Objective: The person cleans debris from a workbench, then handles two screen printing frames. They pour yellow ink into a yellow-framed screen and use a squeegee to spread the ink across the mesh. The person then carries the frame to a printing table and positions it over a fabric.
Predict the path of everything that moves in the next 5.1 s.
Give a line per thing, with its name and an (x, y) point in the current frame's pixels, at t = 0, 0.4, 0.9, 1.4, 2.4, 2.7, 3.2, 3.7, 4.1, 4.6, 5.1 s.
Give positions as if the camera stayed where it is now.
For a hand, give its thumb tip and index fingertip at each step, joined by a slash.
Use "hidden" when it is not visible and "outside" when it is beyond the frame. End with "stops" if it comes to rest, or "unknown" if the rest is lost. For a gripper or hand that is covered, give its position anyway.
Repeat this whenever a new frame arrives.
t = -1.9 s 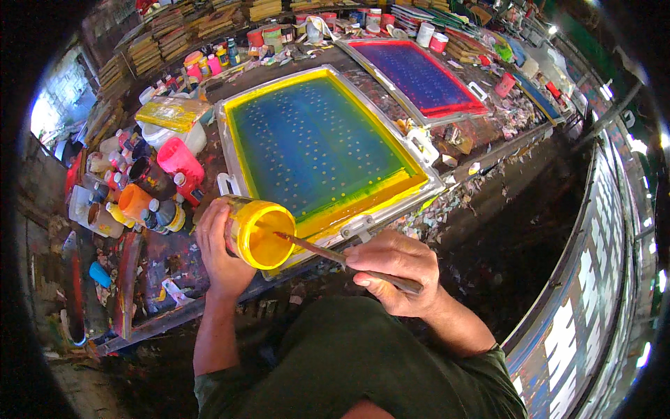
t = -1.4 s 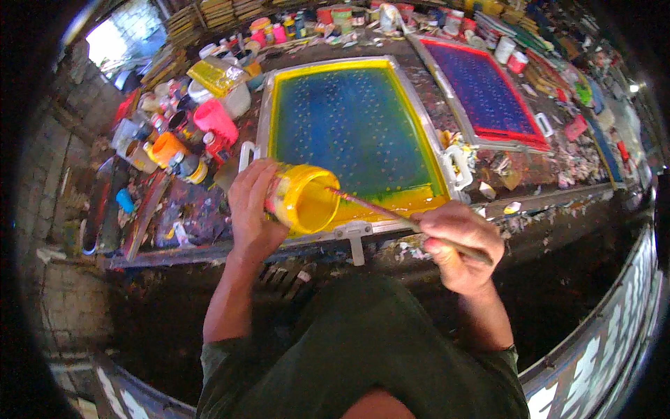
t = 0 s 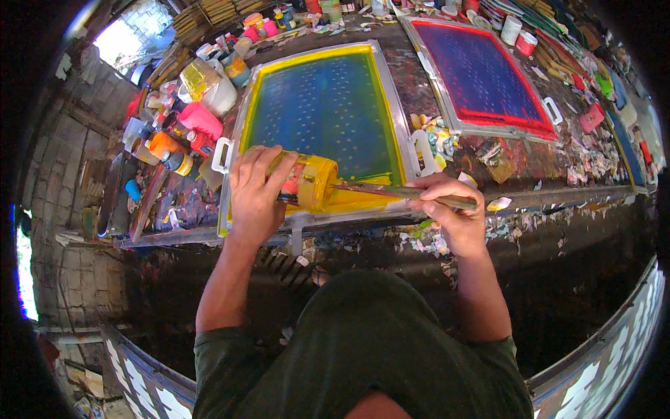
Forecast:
yellow ink jar: (305, 181) (302, 181) (322, 174) (346, 173) (275, 185) (271, 190) (266, 177) (271, 173) (258, 162) (167, 200) (177, 197)
long ink stirring stick: (389, 192) (400, 196) (407, 198) (426, 211) (389, 192) (369, 195) (351, 207) (330, 183) (170, 195) (128, 200) (143, 167)
left hand: (276, 193)/(292, 155) (267, 191)/(291, 154) (289, 182)/(315, 150) (313, 179)/(343, 150) (257, 207)/(246, 170) (252, 211)/(241, 175) (247, 201)/(237, 165) (246, 191)/(241, 158) (255, 190)/(223, 156) (177, 205)/(158, 201) (188, 200)/(170, 197)
right hand: (423, 206)/(423, 196) (420, 205)/(421, 198) (427, 208)/(428, 201) (445, 220)/(447, 212) (473, 199)/(473, 187) (445, 196)/(446, 187) (430, 205)/(431, 198) (456, 196)/(462, 183) (262, 179)/(265, 154) (315, 191)/(315, 165) (304, 226)/(300, 208)

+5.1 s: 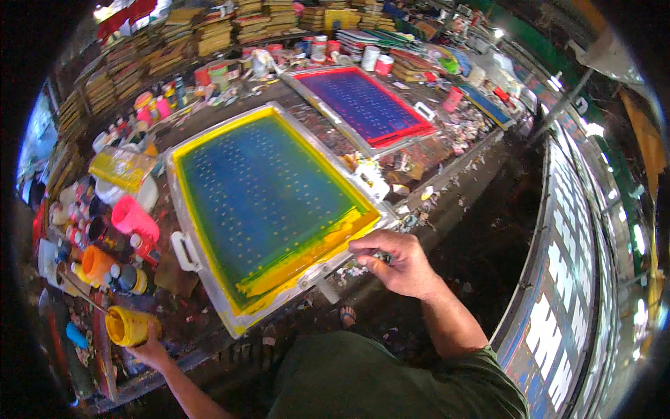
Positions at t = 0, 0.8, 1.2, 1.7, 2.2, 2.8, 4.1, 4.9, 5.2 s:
long ink stirring stick: (86, 296) (102, 294) stops
small brown squeegee: (411, 169) (411, 169) (411, 169) (411, 169) (411, 169) (411, 169) (428, 157) (407, 156) (412, 158)
bunch of ink-stained scraps: (361, 164) (361, 164) (361, 164) (371, 167) (356, 176) (366, 174) (390, 158) (376, 162) (376, 162)
left hand: (147, 324)/(124, 329) (167, 333)/(160, 331) (270, 232)/(272, 215) (379, 173)/(370, 163) (348, 172)/(349, 170) (358, 165)/(359, 163) (393, 158)/(384, 153) (380, 157)/(387, 150) (377, 145)/(394, 148)
right hand: (361, 259)/(353, 245) (434, 228)/(431, 219) (445, 215)/(443, 207) (419, 219)/(415, 209) (418, 182)/(421, 161) (409, 180)/(411, 157) (428, 159)/(428, 152) (416, 148)/(413, 132) (421, 153)/(415, 132)

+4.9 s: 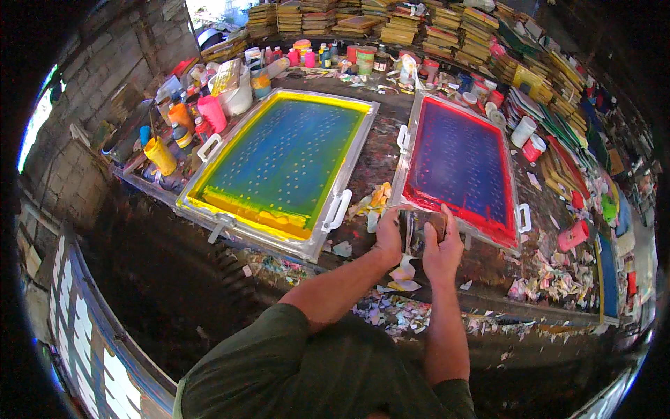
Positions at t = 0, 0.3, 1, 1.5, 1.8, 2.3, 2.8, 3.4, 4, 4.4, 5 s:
yellow-edged printing screen: (281, 162) (281, 162) (281, 162) (281, 162) (281, 162) (281, 162) (281, 162) (299, 170) (301, 172) (308, 168) (439, 209)
small brown squeegee: (423, 230) (417, 232) (428, 225) (471, 261) (518, 282) (509, 238) (277, 215) (282, 236) (283, 239) (281, 237) (381, 330)
bunch of ink-stained scraps: (373, 202) (373, 202) (373, 202) (375, 205) (377, 203) (404, 221) (404, 221) (404, 221) (404, 221) (404, 221) hidden
left hand: (393, 207)/(410, 207) (386, 186)/(404, 204) (391, 191)/(409, 202) (434, 225)/(428, 217) (425, 238)/(429, 226) (336, 226)/(348, 218) (191, 152)/(196, 148) (214, 158)/(204, 150) (214, 156)/(216, 160) (214, 154)/(217, 154) (309, 135)/(316, 142)
right hand: (429, 226)/(445, 206) (422, 231)/(433, 201) (434, 221)/(448, 192) (481, 257)/(498, 240) (528, 286)/(528, 280) (503, 252)/(523, 246) (280, 214)/(267, 199) (266, 247)/(260, 229) (343, 229)/(366, 217) (341, 233)/(366, 215) (461, 381)/(483, 358)

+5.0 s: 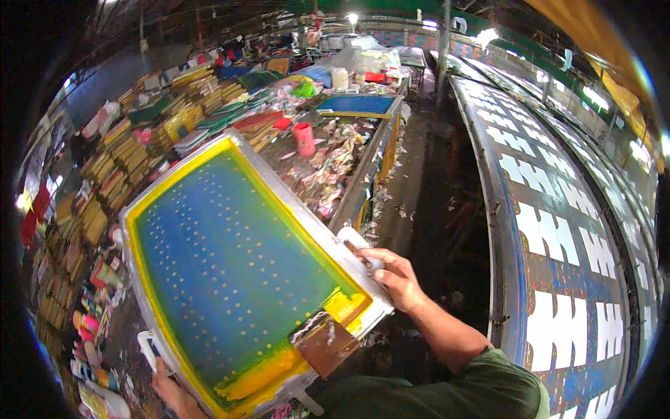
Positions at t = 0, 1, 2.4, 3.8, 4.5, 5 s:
yellow-edged printing screen: (239, 270) (478, 182) (477, 120) (451, 85) (443, 77) (429, 69)
small brown squeegee: (325, 343) (492, 258) (491, 151) (463, 98) (455, 86) (443, 75)
left hand: (155, 359)/(163, 356) (407, 160)/(407, 165) (439, 99)/(439, 102) (425, 74)/(425, 76) (421, 67)/(421, 69) (411, 60)/(410, 62)
right hand: (376, 276)/(361, 255) (551, 243)/(553, 232) (523, 141)/(522, 140) (482, 87)/(481, 88) (469, 76)/(469, 76) (456, 66)/(455, 67)

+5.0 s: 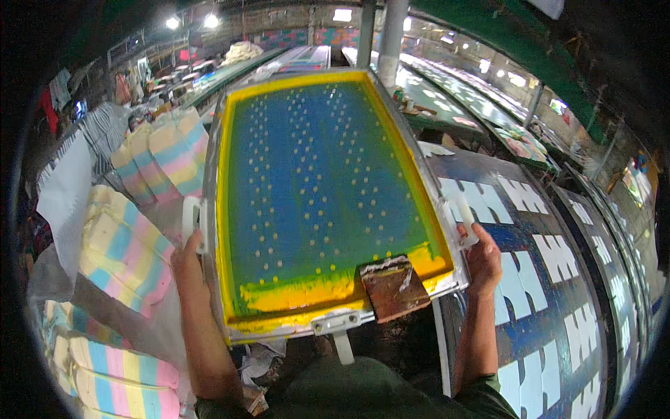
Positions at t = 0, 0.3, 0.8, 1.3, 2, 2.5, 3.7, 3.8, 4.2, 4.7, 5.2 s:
yellow-edged printing screen: (319, 194) (313, 143) (318, 116) (305, 101) (309, 86) (312, 77) (356, 70) (363, 71) (390, 79) (425, 88) (439, 94)
small brown squeegee: (394, 288) (370, 207) (355, 158) (336, 135) (330, 107) (326, 98) (365, 89) (371, 91) (395, 102) (421, 104) (424, 106)
left hand: (195, 236)/(198, 232) (213, 181)/(217, 185) (236, 144)/(236, 147) (231, 128)/(227, 136) unknown
right hand: (491, 248)/(473, 225) (450, 181)/(437, 168) (400, 140)/(392, 135) (367, 114)/(360, 111) (354, 92)/(347, 91) (348, 86)/(345, 84) (390, 87)/(389, 84) (396, 90)/(396, 87) (426, 100)/(427, 98) (451, 116)/(457, 117) (447, 113)/(456, 115)

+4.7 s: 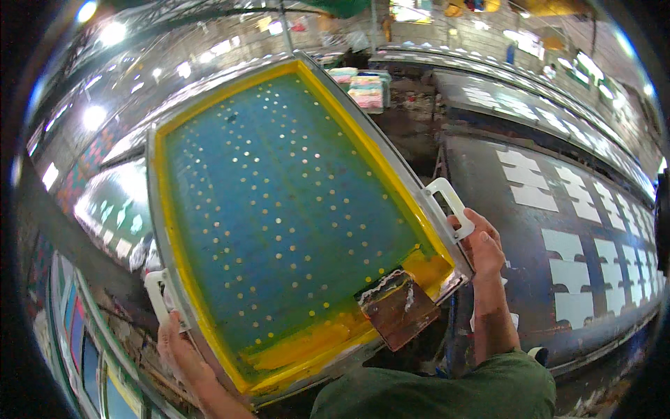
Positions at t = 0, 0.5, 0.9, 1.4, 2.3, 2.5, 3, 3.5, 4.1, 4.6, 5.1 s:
yellow-edged printing screen: (288, 220) (340, 188) (368, 158) (379, 149) (435, 115) (434, 118) (440, 117) (428, 97) (404, 90) (376, 74) (363, 68)
small brown squeegee: (399, 309) (406, 297) (406, 266) (408, 248) (447, 177) (447, 174) (459, 161) (453, 130) (439, 115) (411, 92) (401, 81)
left hand: (170, 314)/(173, 309) (215, 230)/(220, 228) (251, 190)/(259, 189) (256, 169)/(276, 173) (350, 121)/(352, 119) (359, 115)/(361, 113) (380, 105)/(380, 109) (378, 91)/(378, 95) (353, 88)/(353, 90) (334, 78)/(336, 82) (333, 72)/(333, 76)
right hand: (486, 234)/(465, 209) (522, 258)/(508, 226) (519, 247)/(512, 220) (520, 243)/(516, 220) (529, 189)/(527, 181) (523, 197)/(534, 204) (546, 192)/(557, 190) (520, 154)/(530, 151) (502, 126)/(511, 129) (466, 90)/(474, 95) (431, 80)/(437, 81)

